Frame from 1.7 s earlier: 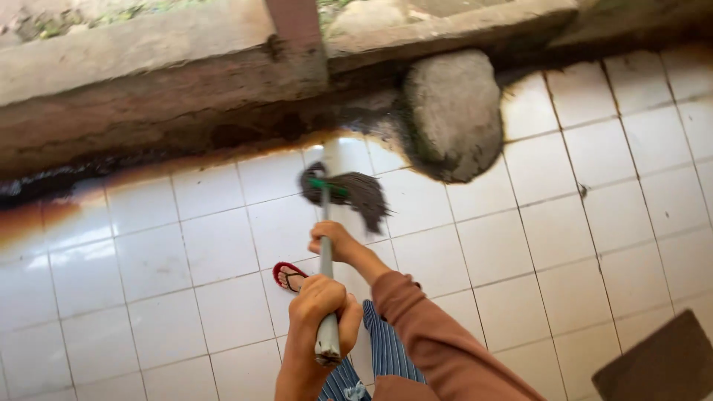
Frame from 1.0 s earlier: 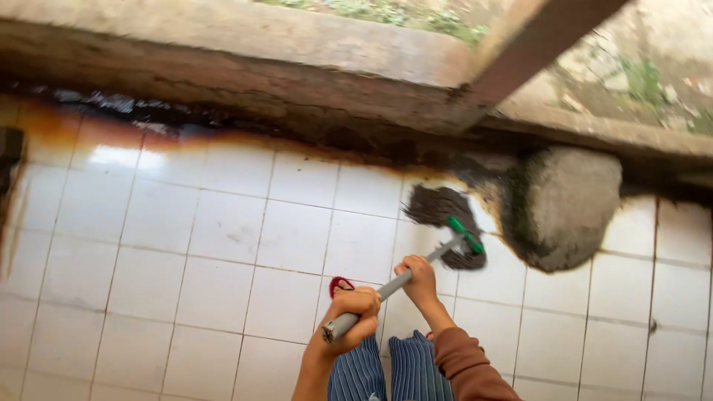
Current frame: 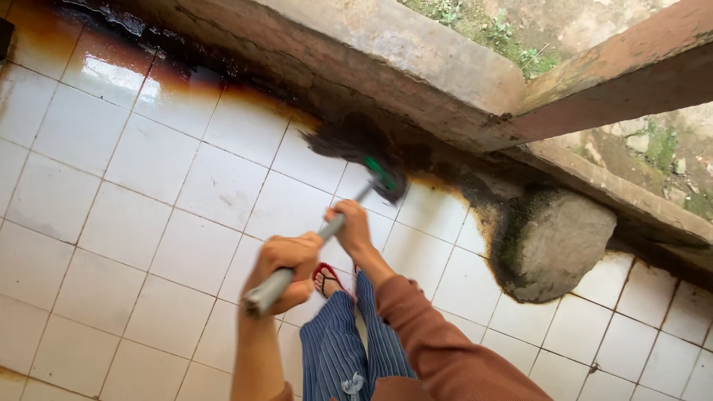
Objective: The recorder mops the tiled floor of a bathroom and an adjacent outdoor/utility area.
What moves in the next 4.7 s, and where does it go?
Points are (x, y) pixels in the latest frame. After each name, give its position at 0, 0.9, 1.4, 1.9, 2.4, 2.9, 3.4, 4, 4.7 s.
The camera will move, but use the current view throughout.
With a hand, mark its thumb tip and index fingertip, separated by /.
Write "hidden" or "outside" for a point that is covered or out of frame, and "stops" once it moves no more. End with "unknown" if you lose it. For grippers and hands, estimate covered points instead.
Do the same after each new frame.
string mop with grey handle and green clamp: (359, 199) (114, 144) (66, 125) outside outside outside outside outside outside
left hand: (313, 287)/(290, 274) (160, 204)/(144, 218) outside outside outside outside outside outside outside
right hand: (326, 212)/(333, 217) (164, 188)/(168, 176) (130, 168)/(141, 167) (24, 98)/(33, 95) outside outside outside outside outside

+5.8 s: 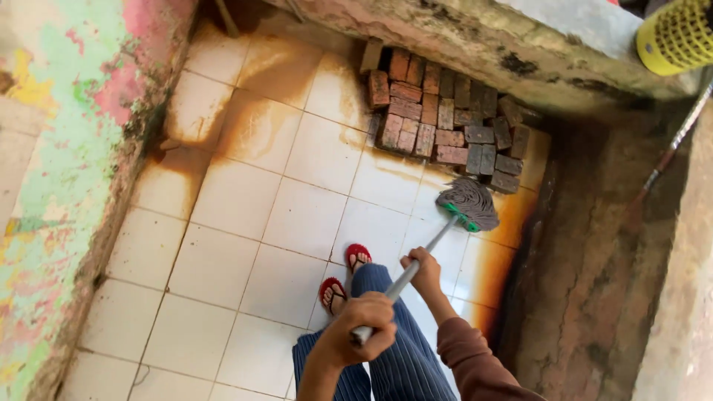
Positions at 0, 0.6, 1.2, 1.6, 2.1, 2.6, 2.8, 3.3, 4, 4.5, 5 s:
string mop with grey handle and green clamp: (430, 246) (298, 126) (219, 197) (193, 153) (171, 288) (114, 279) (151, 322) (419, 373) (195, 334) (276, 347) (452, 374)
left hand: (391, 331)/(375, 332) (345, 205)/(339, 218) (269, 281)/(259, 303) (238, 204)/(234, 223) outside (140, 369)/(131, 393) outside outside outside outside outside
right hand: (405, 259)/(410, 261) (309, 175)/(303, 151) (229, 229)/(245, 234) (215, 187)/(220, 178) (202, 295)/(216, 299) (148, 293)/(160, 284) (163, 328)/(175, 325) (406, 351)/(406, 357) (190, 341)/(198, 335) (242, 343)/(248, 344) (419, 349)/(424, 355)

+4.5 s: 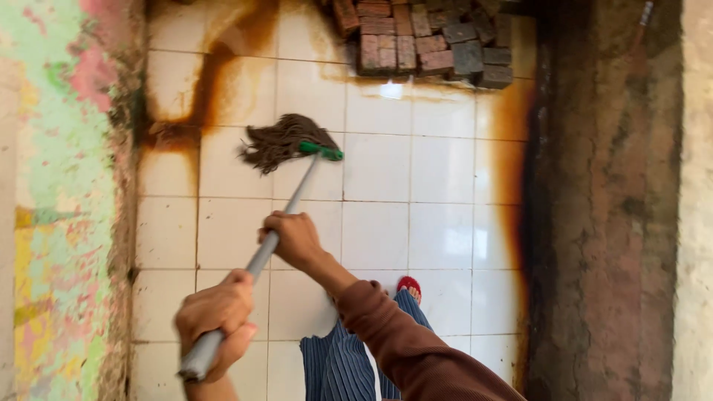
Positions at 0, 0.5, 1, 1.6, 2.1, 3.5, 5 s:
string mop with grey handle and green clamp: (290, 207) (473, 212) (353, 231) (457, 275) (532, 293) outside (551, 374)
left hand: (252, 322)/(224, 329) (445, 282)/(434, 280) (314, 349)/(294, 359) outside (524, 390)/(513, 396) outside (398, 385)/(398, 369)
right hand: (262, 235)/(269, 236) (439, 217)/(446, 222) (311, 248)/(318, 249) (395, 281)/(397, 281) (485, 289)/(492, 294) outside (552, 359)/(562, 377)

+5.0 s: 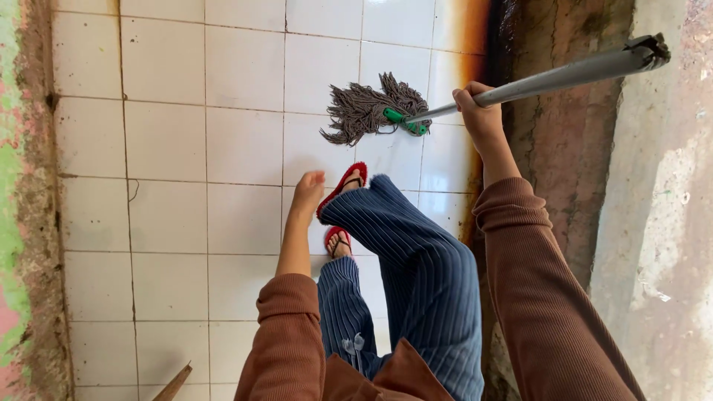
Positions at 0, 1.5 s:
left hand: (321, 185)/(322, 173) (308, 195)/(309, 189)

